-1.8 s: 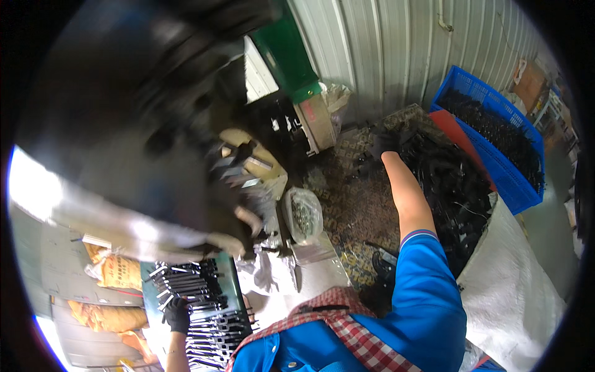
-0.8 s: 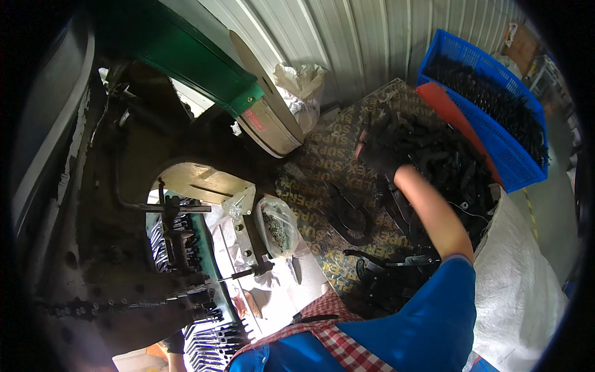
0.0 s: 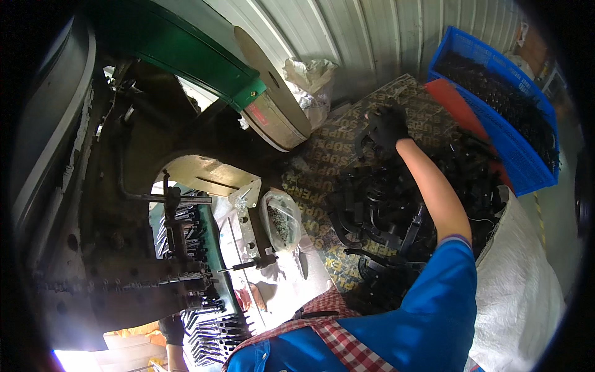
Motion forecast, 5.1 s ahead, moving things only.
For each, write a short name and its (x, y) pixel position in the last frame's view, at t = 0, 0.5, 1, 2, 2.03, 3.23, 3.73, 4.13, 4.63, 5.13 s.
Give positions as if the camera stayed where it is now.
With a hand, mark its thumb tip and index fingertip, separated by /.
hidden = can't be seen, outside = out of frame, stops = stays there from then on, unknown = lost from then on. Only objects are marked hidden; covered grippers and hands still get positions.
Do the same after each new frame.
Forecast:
long black wiper arm: hidden hidden hidden (221, 300) (221, 302) (225, 279) (221, 265) (219, 263) (218, 255) (220, 255)
black wiper arm mounting head: hidden hidden hidden (341, 251) (335, 255) (304, 236) (298, 214) (298, 213) (294, 203) (303, 204)
bunch of black wiper heads: (381, 186) (391, 180) (394, 175) (394, 175) (394, 175) hidden hidden hidden hidden hidden
left hand: (175, 313)/(171, 306) (171, 320)/(167, 315) (170, 316)/(166, 312) (221, 310)/(217, 300) (221, 311)/(218, 302) (226, 288)/(221, 281) (222, 272)/(217, 266) (219, 271)/(215, 265) (221, 265)/(219, 256) (222, 265)/(220, 256)
right hand: (371, 134)/(371, 115) (415, 123)/(412, 105) (463, 136)/(468, 122) (309, 295)/(307, 277) (304, 298)/(302, 281) (257, 281)/(257, 263) (258, 259)/(260, 236) (254, 263)/(260, 235) (253, 259)/(261, 229) (268, 248)/(269, 226)

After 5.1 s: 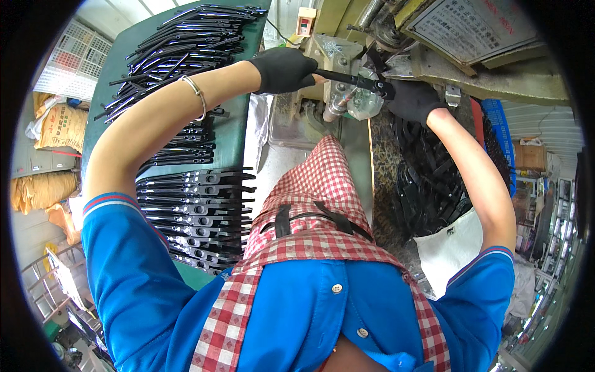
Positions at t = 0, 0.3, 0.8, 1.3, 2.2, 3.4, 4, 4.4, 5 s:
long black wiper arm: (314, 72) (293, 66) (281, 75) (284, 72) (268, 98) (160, 177) (160, 177) (160, 177) hidden
black wiper arm mounting head: (387, 91) (386, 90) (380, 90) (388, 103) (366, 93) (221, 175) (221, 175) (221, 175) hidden
long black wiper arm: hidden hidden hidden hidden hidden hidden (154, 157) (149, 140) (291, 107)
left hand: (322, 82)/(306, 73) (300, 77)/(284, 65) (267, 78)/(240, 83) (280, 78)/(281, 71) (282, 106)/(292, 96) (169, 162)/(167, 149) (164, 163)/(163, 152) (153, 143)/(157, 126) (307, 115)/(298, 104)
right hand: (379, 99)/(386, 84) (383, 98)/(388, 90) (382, 97)/(382, 86) (377, 110)/(386, 96) (360, 98)/(362, 98) (370, 81)/(369, 81) (365, 90)/(365, 86) (434, 128)/(438, 117) (476, 113)/(470, 104)

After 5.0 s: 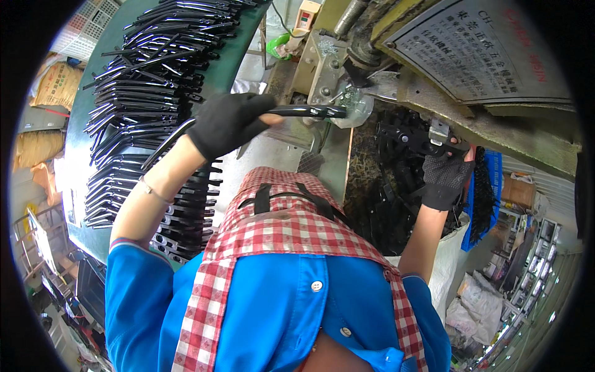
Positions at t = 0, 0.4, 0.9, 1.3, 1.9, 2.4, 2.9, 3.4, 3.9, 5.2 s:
long black wiper arm: (260, 111) (254, 121) (248, 113) (262, 109) (282, 75) (274, 71) (257, 73) (189, 119) (126, 178) (133, 160)
black wiper arm mounting head: (430, 144) (393, 141) (365, 137) (366, 125) (378, 109) (372, 112) (371, 116) (318, 118) (193, 166) (188, 163)
left hand: (275, 122)/(269, 107) (283, 133)/(274, 121) (268, 125)/(255, 113) (280, 120)/(268, 109) (298, 88)/(290, 76) (298, 89)/(296, 76) (286, 92)/(292, 77) (224, 121)/(232, 112) (143, 172)/(143, 163) (142, 125)/(150, 111)
right hand: (468, 147)/(463, 136) (439, 143)/(426, 135) (353, 151)/(364, 127) (356, 136)/(368, 110) (362, 117)/(373, 93) (358, 119)/(370, 104) (338, 140)/(339, 136) (349, 105)/(352, 102) (365, 94)/(364, 94) (384, 127)/(392, 129)

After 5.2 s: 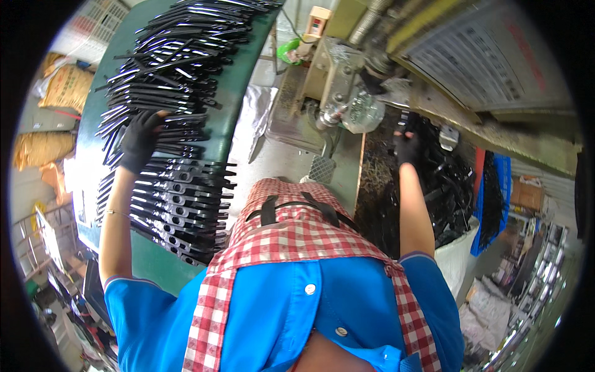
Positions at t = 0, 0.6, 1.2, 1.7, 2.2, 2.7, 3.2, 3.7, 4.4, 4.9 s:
long black wiper arm: (153, 119) (252, 117) (265, 110) (286, 81) (289, 77) (279, 77) (283, 80) (137, 175) (142, 179) hidden
black wiper arm mounting head: (403, 126) (367, 148) (369, 141) (378, 114) (374, 118) (385, 118) (391, 111) (208, 170) (206, 165) (206, 165)
left hand: (156, 127)/(164, 114) (284, 130)/(263, 118) (291, 127)/(271, 112) (309, 95)/(294, 82) (312, 96)/(304, 82) (299, 94)/(298, 81) (311, 98)/(318, 84) (157, 173)/(158, 167) (154, 156)/(154, 148) (165, 143)/(168, 134)
right hand: (395, 132)/(403, 134) (377, 154)/(372, 152) (370, 139)/(377, 139) (384, 113)/(385, 102) (374, 114)/(387, 124) (343, 148)/(344, 144) (355, 110)/(362, 107) (360, 109)/(364, 108) (374, 92)/(373, 94) (385, 129)/(389, 127)

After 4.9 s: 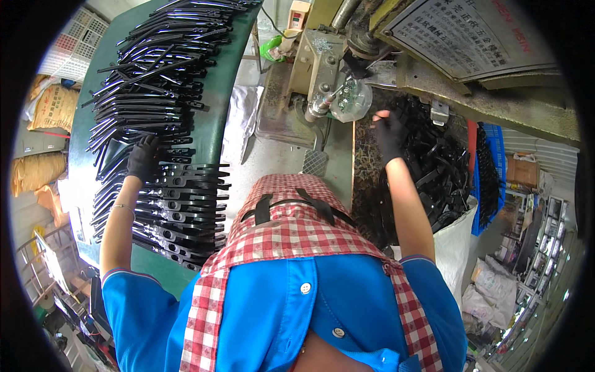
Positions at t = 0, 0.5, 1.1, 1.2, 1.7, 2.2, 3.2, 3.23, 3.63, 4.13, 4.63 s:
long black wiper arm: (141, 140) (163, 126) (246, 124) (249, 118) (249, 111) (263, 84) (278, 68) (278, 73) (267, 73) (260, 81) (129, 211)
black wiper arm mounting head: hidden (409, 117) (375, 158) (371, 149) (367, 134) (376, 102) (372, 99) (371, 104) (374, 113) (386, 86) (190, 179)
left hand: (155, 153)/(157, 143) (166, 134)/(177, 114) (282, 142)/(269, 126) (281, 140)/(266, 123) (279, 124)/(267, 111) (295, 95)/(283, 84) (299, 88)/(298, 77) (300, 89)/(298, 77) (292, 89)/(291, 73) (286, 92)/(298, 82) (142, 207)/(144, 202)
right hand: (373, 116)/(377, 113) (404, 129)/(406, 125) (392, 159)/(384, 152) (387, 151)/(380, 147) (385, 132)/(380, 126) (394, 110)/(391, 89) (372, 94)/(373, 92) (373, 95)/(376, 95) (349, 145)/(350, 143) (339, 97)/(344, 94) (348, 99)/(349, 96)

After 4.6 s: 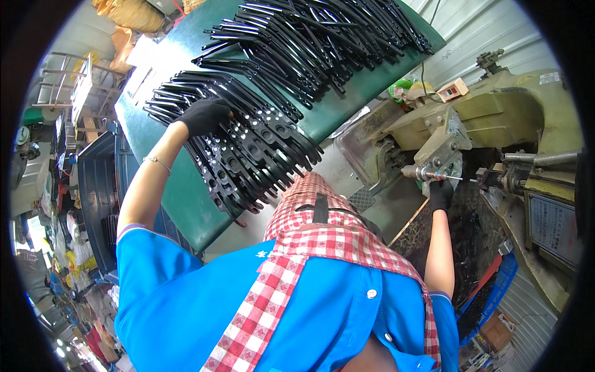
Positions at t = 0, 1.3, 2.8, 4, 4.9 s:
long black wiper arm: (212, 110) (243, 92) hidden hidden hidden
long black wiper arm: hidden (265, 67) (411, 138) (413, 118) (278, 92)
black wiper arm mounting head: hidden hidden (462, 204) (458, 204) (341, 143)
left hand: (223, 117)/(228, 115) (271, 75)/(285, 71) (425, 163)/(414, 145) (418, 142)/(421, 130) (288, 101)/(296, 100)
right hand: (434, 179)/(436, 177) (448, 215)/(458, 220) (451, 206)/(464, 193) (420, 199)/(422, 198) (437, 179)/(440, 179)

